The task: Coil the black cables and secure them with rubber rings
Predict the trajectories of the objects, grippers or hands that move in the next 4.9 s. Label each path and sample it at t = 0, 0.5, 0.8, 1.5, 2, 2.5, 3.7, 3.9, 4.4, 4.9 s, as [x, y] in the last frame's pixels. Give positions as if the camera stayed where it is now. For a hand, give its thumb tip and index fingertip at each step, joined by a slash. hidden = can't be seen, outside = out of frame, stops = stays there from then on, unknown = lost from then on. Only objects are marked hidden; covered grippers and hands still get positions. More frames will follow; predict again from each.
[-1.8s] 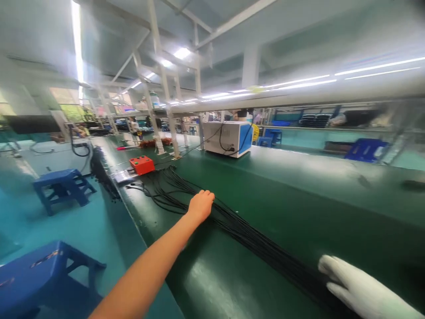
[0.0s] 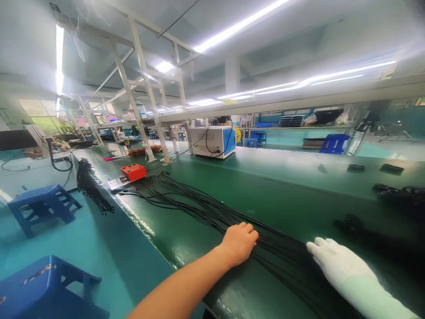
bundle of black cables: [229, 223] [227, 223] [221, 215] stops
left hand: [253, 245]/[252, 243] [297, 266]/[300, 265] [324, 290]/[322, 299] [383, 261]/[393, 271] outside [424, 271]/outside [417, 268]/outside outside outside outside
right hand: [322, 251]/[315, 256] [340, 298]/[333, 305] [334, 316]/[322, 308] outside outside outside outside outside outside outside

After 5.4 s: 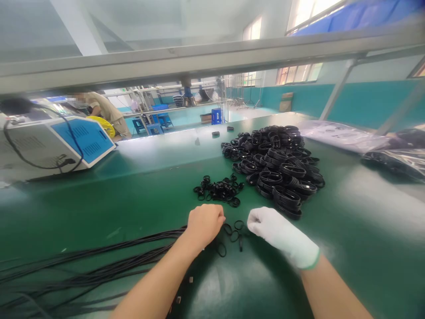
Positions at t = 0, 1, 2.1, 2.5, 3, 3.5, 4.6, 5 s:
black rubber ring: [239, 226] [239, 228] [221, 224] [219, 228] [222, 227] [236, 226] hidden hidden
left hand: [223, 224]/[224, 227] [206, 232]/[213, 236] [215, 226]/[219, 229] [215, 226]/[218, 231] [215, 226]/[220, 236] [214, 218]/[213, 224] [225, 200]/[223, 193] [217, 203]/[216, 204]
right hand: [255, 226]/[255, 229] [252, 229]/[250, 227] [227, 228]/[225, 236] [225, 230]/[221, 239] [225, 227]/[225, 236] [241, 228]/[251, 237] [241, 207]/[241, 215] [242, 205]/[242, 213]

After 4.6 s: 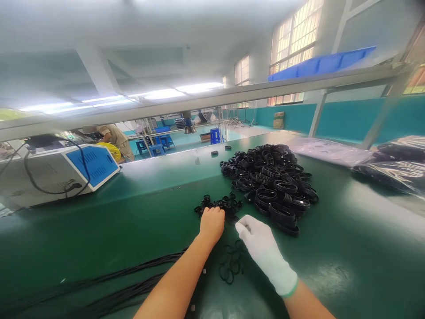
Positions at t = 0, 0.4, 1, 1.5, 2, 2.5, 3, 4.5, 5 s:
black rubber ring: hidden [218, 221] [221, 229] [216, 238] [223, 238] [221, 243] [223, 239] hidden hidden
black rubber ring: hidden hidden hidden hidden hidden hidden hidden [208, 211] [229, 236]
left hand: [227, 220]/[225, 212] [219, 223]/[218, 224] [215, 232]/[214, 232] [212, 244]/[212, 243] [220, 234]/[217, 241] [221, 243]/[220, 252] [222, 236]/[223, 238] [208, 213]/[210, 215] [209, 223]/[211, 226]
right hand: [242, 226]/[242, 234] [242, 223]/[242, 231] [231, 240]/[232, 242] [232, 238]/[227, 223] [227, 239]/[224, 240] [229, 244]/[225, 244] [227, 240]/[228, 248] [241, 226]/[238, 230] [230, 239]/[229, 240]

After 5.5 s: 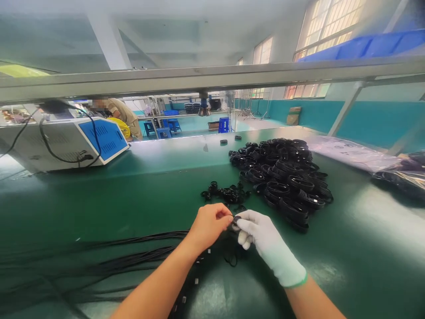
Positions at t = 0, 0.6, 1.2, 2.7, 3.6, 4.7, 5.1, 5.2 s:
black rubber ring: [235, 221] [239, 222] [232, 224] [245, 223] hidden hidden hidden hidden
black rubber ring: hidden hidden hidden hidden hidden [220, 206] [227, 215] [234, 221]
left hand: [232, 218]/[232, 222] [220, 218]/[220, 217] [230, 229]/[229, 230] [224, 206]/[226, 210] [235, 219]/[235, 224] [217, 205]/[217, 209] [224, 216]/[224, 219] [229, 221]/[229, 224]
right hand: [237, 221]/[236, 221] [239, 224]/[238, 226] [235, 231]/[238, 235] [247, 228]/[250, 234] [245, 224]/[242, 224] [247, 229]/[248, 235] [242, 226]/[237, 228] [239, 224]/[235, 223]

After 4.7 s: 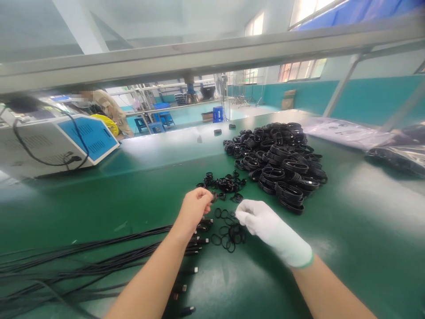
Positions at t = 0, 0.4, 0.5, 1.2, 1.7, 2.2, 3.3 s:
black rubber ring: [214, 197] [221, 205] [228, 210] [248, 208] hidden hidden hidden
black rubber ring: hidden hidden hidden hidden [224, 188] [233, 205] [245, 204]
left hand: [211, 196]/[211, 200] [218, 206]/[218, 209] [223, 210]/[224, 214] [213, 222]/[214, 228] [220, 194]/[226, 193] [230, 202]/[229, 203] [213, 202]/[214, 204]
right hand: [241, 217]/[243, 223] [236, 214]/[232, 217] [234, 213]/[230, 212] [254, 206]/[251, 209] [250, 207]/[244, 206] [236, 212]/[235, 207] [246, 203]/[248, 203]

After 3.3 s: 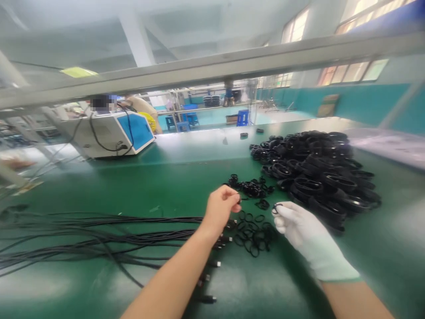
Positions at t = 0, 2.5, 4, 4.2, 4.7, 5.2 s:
black cable: hidden [161, 304] [215, 295] [206, 295] [222, 272] [205, 315]
left hand: [243, 200]/[244, 203] [149, 302]/[168, 303] [196, 311]/[196, 317] [190, 269]/[192, 276] [191, 250]/[194, 262] [202, 281]/[199, 279]
right hand: [278, 208]/[279, 209] [279, 221]/[277, 223] [227, 219]/[213, 218] [212, 273]/[189, 274] [219, 253]/[204, 251] [202, 316]/[174, 311]

